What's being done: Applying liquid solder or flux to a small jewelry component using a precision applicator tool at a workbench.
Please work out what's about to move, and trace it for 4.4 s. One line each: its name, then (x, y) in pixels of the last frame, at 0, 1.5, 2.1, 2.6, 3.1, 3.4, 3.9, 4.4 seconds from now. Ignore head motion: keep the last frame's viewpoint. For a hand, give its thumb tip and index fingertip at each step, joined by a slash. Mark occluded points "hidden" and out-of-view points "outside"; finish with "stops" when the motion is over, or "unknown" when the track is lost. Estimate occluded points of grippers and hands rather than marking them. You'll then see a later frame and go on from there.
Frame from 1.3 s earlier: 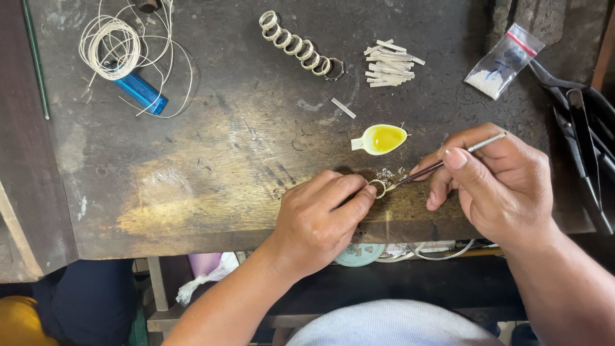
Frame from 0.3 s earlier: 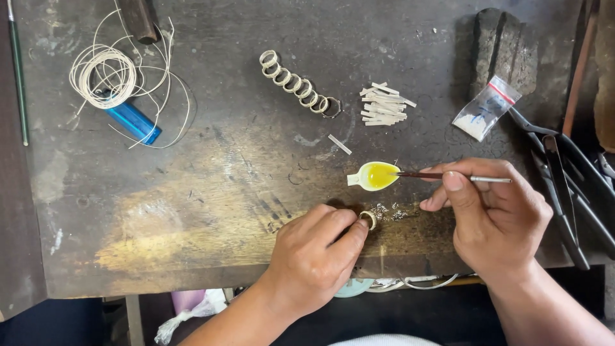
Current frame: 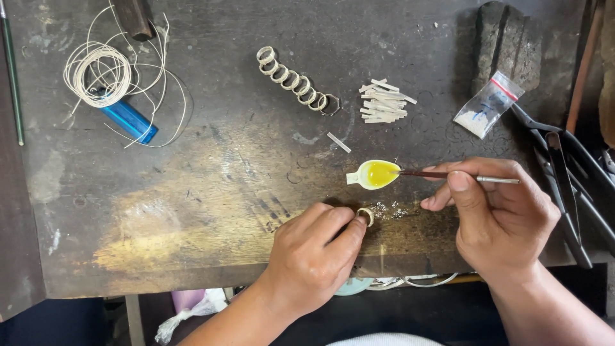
thin brush with dark red and silver handle: (454, 177) (443, 225) (449, 195) (445, 196) (453, 199) (445, 205) stops
left hand: (360, 228)/(360, 220) (347, 223)/(353, 216) (360, 221)/(357, 229) (360, 221)/(358, 227) (361, 226)/(360, 229) (356, 233)/(361, 227) stops
right hand: (454, 169)/(451, 172) (444, 224)/(438, 216) (443, 188)/(441, 189) (440, 187)/(436, 191) (460, 194)/(452, 196) (457, 202)/(446, 201) (448, 208)/(441, 201) (448, 206)/(439, 201)

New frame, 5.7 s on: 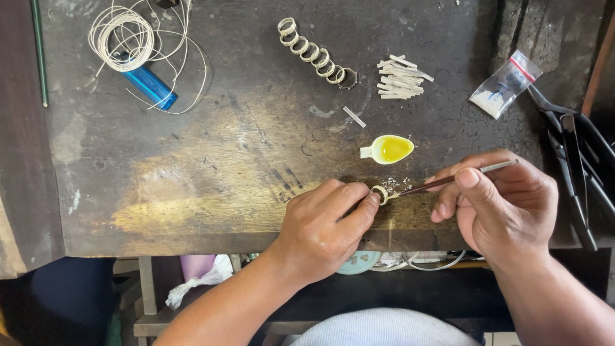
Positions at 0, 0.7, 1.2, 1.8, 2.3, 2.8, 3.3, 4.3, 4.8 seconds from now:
left hand: (368, 199)/(374, 196) (367, 201)/(373, 197) (376, 198)/(376, 202) (378, 200)/(381, 207) stops

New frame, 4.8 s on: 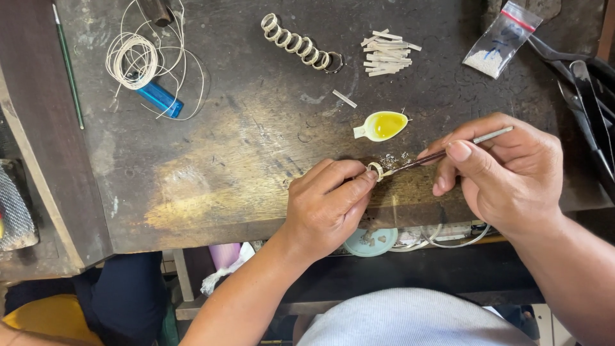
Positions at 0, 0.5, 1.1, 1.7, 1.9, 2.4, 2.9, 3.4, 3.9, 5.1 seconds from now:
thin brush with dark red and silver handle: (447, 152) (447, 151) (451, 149) (460, 131) (456, 132) (450, 135) (446, 139) (455, 141) (439, 148) (438, 150)
silver ring: (375, 171) (375, 171) (375, 171) (369, 165) (369, 163) (369, 163) (369, 165) (364, 166) stops
left hand: (372, 175)/(372, 179) (373, 174)/(373, 178) (373, 174)/(373, 178) (368, 168)/(367, 173) (366, 167)/(366, 171) (367, 166)/(365, 171) (366, 167)/(365, 172) (362, 170)/(361, 178) (360, 171)/(361, 174) (357, 170)/(359, 173)
right hand: (451, 145)/(444, 145) (450, 145)/(444, 147) (457, 142)/(452, 144) (459, 117)/(456, 125) (451, 120)/(449, 128) (447, 123)/(446, 128) (442, 128)/(446, 132) (463, 132)/(460, 136) (450, 148)/(441, 144) (446, 153)/(440, 143)

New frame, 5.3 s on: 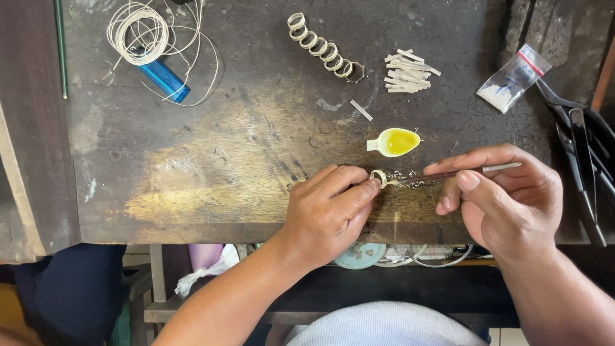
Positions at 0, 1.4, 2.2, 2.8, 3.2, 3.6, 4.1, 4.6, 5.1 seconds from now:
thin brush with dark red and silver handle: (453, 174) (444, 226) (464, 179) (456, 181) (458, 181) (460, 180) stops
left hand: (372, 182)/(374, 188) (383, 189)/(379, 199) (379, 184)/(382, 187) stops
right hand: (461, 177)/(455, 168) (442, 261)/(442, 264) (477, 173)/(470, 177) (466, 176)/(458, 178) (469, 175)/(460, 177) (470, 175)/(460, 177) (469, 175)/(459, 177) (471, 176)/(461, 177) (477, 173)/(469, 177)

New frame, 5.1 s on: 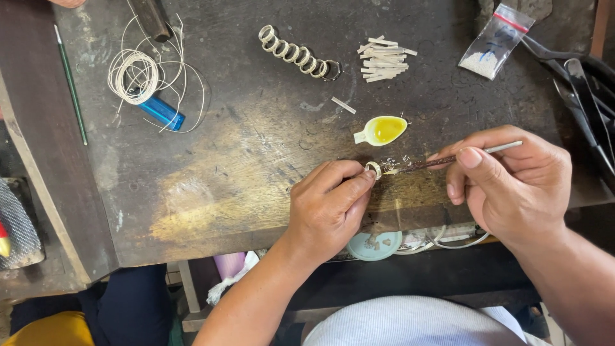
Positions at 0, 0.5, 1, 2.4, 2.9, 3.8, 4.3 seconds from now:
thin brush with dark red and silver handle: (452, 159) (460, 149) (441, 154) (452, 115) (449, 116) (447, 148) (437, 153)
silver ring: (373, 170) (365, 170) (362, 165) (363, 172) (360, 172) (364, 166) (364, 168)
left hand: (368, 174)/(371, 177) (364, 177)/(363, 180) (361, 172)/(360, 175) (355, 176)/(361, 169) (357, 171)/(356, 178) stops
right hand: (463, 149)/(457, 154) (477, 142)/(471, 142) (454, 152)/(448, 151) (455, 109)/(457, 114) (452, 108)/(453, 114) (462, 141)/(457, 144) (445, 153)/(440, 151)

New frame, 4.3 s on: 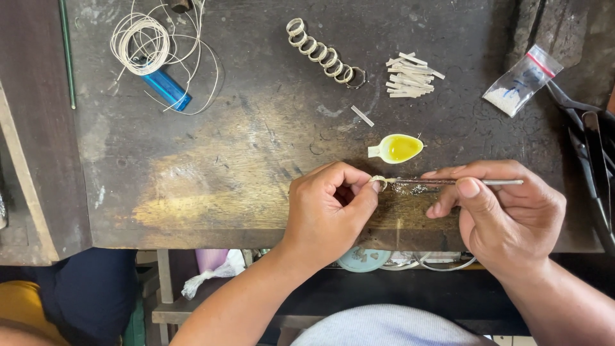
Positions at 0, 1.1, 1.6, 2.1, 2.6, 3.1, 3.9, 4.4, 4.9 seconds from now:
thin brush with dark red and silver handle: (455, 182) (478, 150) (479, 152) (462, 178) (452, 179) (452, 181) (453, 182) (483, 171) (471, 172)
silver ring: (378, 184) (379, 188) (377, 185) (374, 180) (376, 181) (375, 182) (375, 181) (370, 185) (368, 192)
left hand: (374, 183)/(369, 197) (375, 187)/(371, 198) (372, 184)/(369, 196) (372, 182)/(366, 195) (372, 182)/(366, 195) (372, 182)/(366, 195) (371, 181)/(366, 194) (365, 183)/(366, 180) (364, 186)/(371, 179)
right hand: (464, 183)/(457, 180) (480, 146)/(479, 147) (482, 146)/(481, 147) (481, 178)/(471, 178) (461, 181)/(454, 174) (462, 182)/(459, 180) (462, 184)/(456, 177) (486, 162)/(482, 165) (471, 165)/(468, 166)

